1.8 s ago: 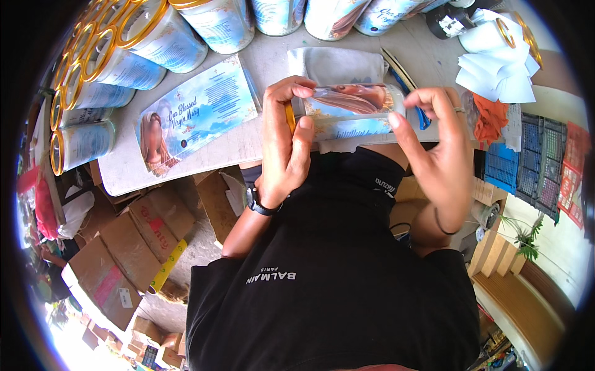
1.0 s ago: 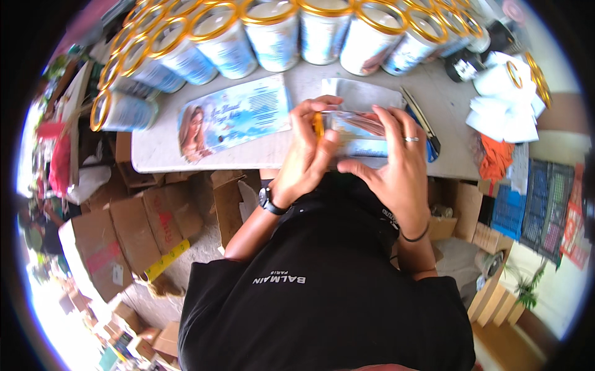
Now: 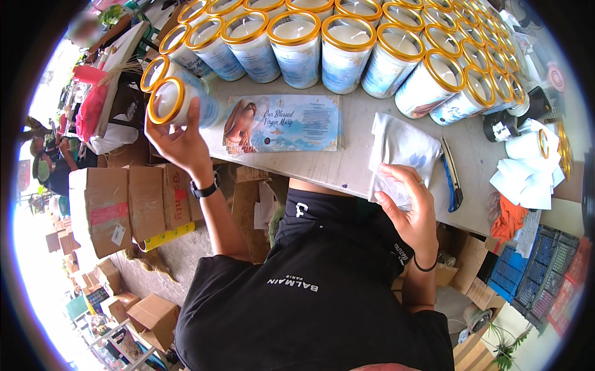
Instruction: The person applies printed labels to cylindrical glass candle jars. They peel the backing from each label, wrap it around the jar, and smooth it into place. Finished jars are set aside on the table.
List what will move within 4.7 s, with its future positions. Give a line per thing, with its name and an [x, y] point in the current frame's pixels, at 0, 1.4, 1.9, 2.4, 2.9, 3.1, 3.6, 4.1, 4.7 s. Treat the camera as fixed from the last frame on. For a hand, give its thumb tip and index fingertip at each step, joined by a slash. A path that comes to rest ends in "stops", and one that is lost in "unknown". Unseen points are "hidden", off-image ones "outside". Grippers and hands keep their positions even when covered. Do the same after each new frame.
labeled glass candle jar with gold lid: [182, 103] [204, 85] stops
glass candle jar with gold lid: hidden hidden hidden hidden hidden hidden hidden [448, 249] [490, 250]
left hand: [196, 98]/[156, 101] [414, 322]/[443, 310] [430, 248]/[438, 247] [426, 235]/[435, 234] [424, 235]/[434, 232] [424, 235]/[433, 232] [430, 240]/[436, 233] [432, 251]/[448, 237] [434, 298]/[468, 227]
right hand: [378, 194]/[385, 167] [483, 272]/[460, 271] [421, 252]/[420, 254] [433, 256]/[441, 273] [428, 260]/[444, 267] [430, 256]/[443, 269] [435, 254]/[447, 264] [445, 256]/[463, 252] [470, 290]/[495, 256]

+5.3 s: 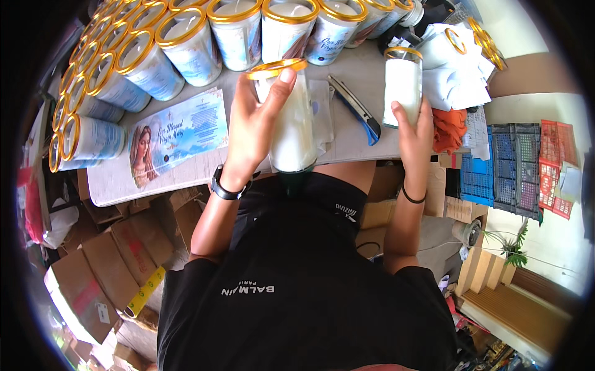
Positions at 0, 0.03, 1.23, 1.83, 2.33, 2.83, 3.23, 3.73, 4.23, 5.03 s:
glass candle jar with gold lid: [288, 119] [289, 118] [290, 108] [287, 109] [293, 108] [288, 105] [282, 103] stops
blue Virgin Mary printed label: [178, 135] [178, 135] [178, 135] [178, 135] [178, 135] [178, 135] [178, 135] [175, 133] [208, 120] [216, 119]
left hand: [299, 75]/[276, 73] [293, 70]/[273, 71] [273, 124]/[260, 96] [266, 122]/[258, 97] [278, 124]/[267, 98] [313, 161]/[297, 93] [306, 152]/[293, 102] [213, 101]/[194, 95] [221, 148]/[206, 129] [261, 157]/[251, 141]
right hand: [393, 103]/[411, 92] [390, 99]/[411, 89] [333, 115]/[335, 85] [323, 115]/[318, 90] [295, 136]/[320, 90] [296, 174]/[313, 94] [330, 154]/[345, 93] [348, 144]/[347, 106] [291, 139]/[280, 101] [262, 162]/[249, 125]

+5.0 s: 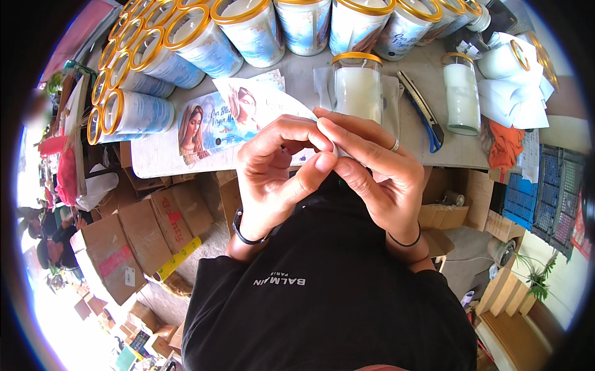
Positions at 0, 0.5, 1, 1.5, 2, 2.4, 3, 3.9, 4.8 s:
blue Virgin Mary printed label: [284, 111] [281, 110] [276, 111] [339, 160] [174, 204] [180, 206] [189, 207] [255, 181] [362, 105]
white label backing sheet: hidden hidden hidden [466, 117] [523, 97] [552, 104] [552, 104] [552, 104] hidden
left hand: [332, 161]/[323, 142] [332, 159]/[329, 141] [338, 157]/[327, 147] [184, 185]/[207, 185] [188, 219]/[202, 218] [190, 215]/[205, 213] [169, 197]/[189, 188] [200, 248]/[205, 218] [295, 130]/[286, 87]
right hand: [332, 166]/[322, 124] [340, 165]/[325, 125] [355, 150]/[338, 127] [521, 102]/[517, 98] [524, 41]/[522, 41] [501, 4]/[507, 7] unknown

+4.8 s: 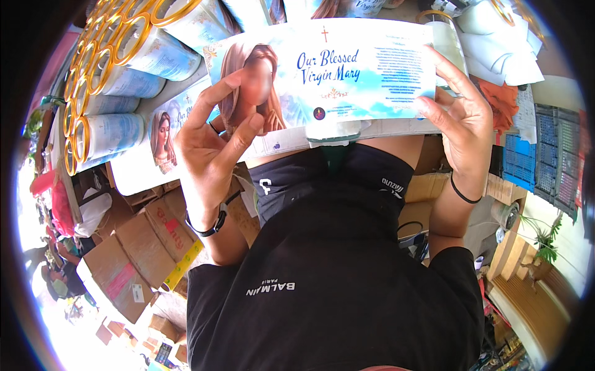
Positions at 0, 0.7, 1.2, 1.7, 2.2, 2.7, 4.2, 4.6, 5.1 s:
glass candle jar with gold lid: [333, 85] [333, 85] [333, 85] [333, 85] [333, 85] [333, 85] [328, 108] stops
blue Virgin Mary printed label: [325, 76] [327, 83] [329, 84] [330, 86] [328, 88] [328, 87] [332, 115] [331, 116] [339, 118]
left hand: [257, 118]/[239, 74] [268, 123]/[253, 79] [271, 126]/[256, 82] [272, 123]/[258, 83] [285, 120]/[277, 83] [312, 143]/[300, 99] [300, 137]/[270, 91] [300, 131]/[277, 92] [300, 131]/[275, 88]
right hand: [419, 101]/[426, 50] [417, 104]/[421, 57] [415, 104]/[420, 60] [412, 106]/[413, 63] [393, 107]/[392, 69] [412, 67]/[416, 41] [369, 83]/[371, 79] [381, 100]/[391, 101] [380, 89]/[392, 88]

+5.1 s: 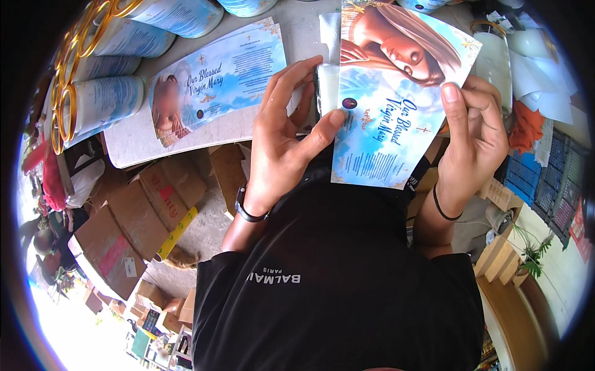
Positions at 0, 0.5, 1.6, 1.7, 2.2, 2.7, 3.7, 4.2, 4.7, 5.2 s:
glass candle jar with gold lid: [379, 95] [379, 95] [385, 97] [386, 98] [385, 104] [387, 112] stops
blue Virgin Mary printed label: [390, 111] [387, 109] [378, 107] [377, 106] [369, 117] [362, 124] [382, 128] stops
left hand: [345, 117]/[317, 61] [343, 118]/[318, 62] [344, 126]/[318, 61] [345, 127]/[318, 59] [339, 139]/[320, 67] [337, 155]/[326, 83] [338, 154]/[325, 75] [334, 151]/[326, 75] [344, 150]/[331, 70] [340, 155]/[334, 65]
right hand: [440, 91]/[450, 93] [431, 81]/[442, 83] [356, 102]/[351, 72] [352, 96]/[345, 66] [383, 98]/[386, 75] [364, 101]/[371, 80] [436, 83]/[415, 80] [438, 85]/[418, 82] [447, 102]/[429, 80] [451, 102]/[429, 80]

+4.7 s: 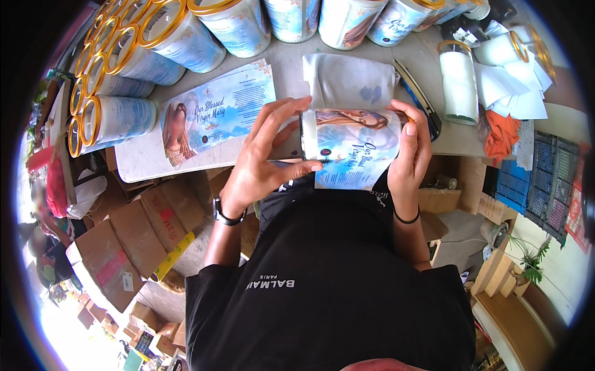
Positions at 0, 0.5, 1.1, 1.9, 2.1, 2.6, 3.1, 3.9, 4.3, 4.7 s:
glass candle jar with gold lid: [356, 135] [355, 135] [328, 133] [336, 147] [329, 146] [331, 123] [334, 126] [343, 133] [353, 137] [352, 141]
blue Virgin Mary printed label: [356, 150] [354, 148] [300, 161] [331, 120] [326, 121] [330, 97] [320, 130] [348, 119] [362, 115] [354, 118]
left hand: [323, 170]/[311, 104] [316, 171]/[311, 100] [323, 154]/[338, 114] [293, 123]/[295, 108] [287, 106]/[292, 106] [295, 91]/[292, 90] [324, 132]/[279, 93] [357, 161]/[264, 71] [331, 117]/[287, 63] [336, 153]/[295, 91]
right hand: [410, 121]/[394, 105] [415, 121]/[396, 105] [395, 165]/[366, 134] [353, 184]/[378, 108] [341, 176]/[369, 110] [342, 150]/[367, 97] [351, 144]/[365, 106] [377, 126]/[422, 107] [383, 143]/[446, 135] [376, 153]/[443, 112]

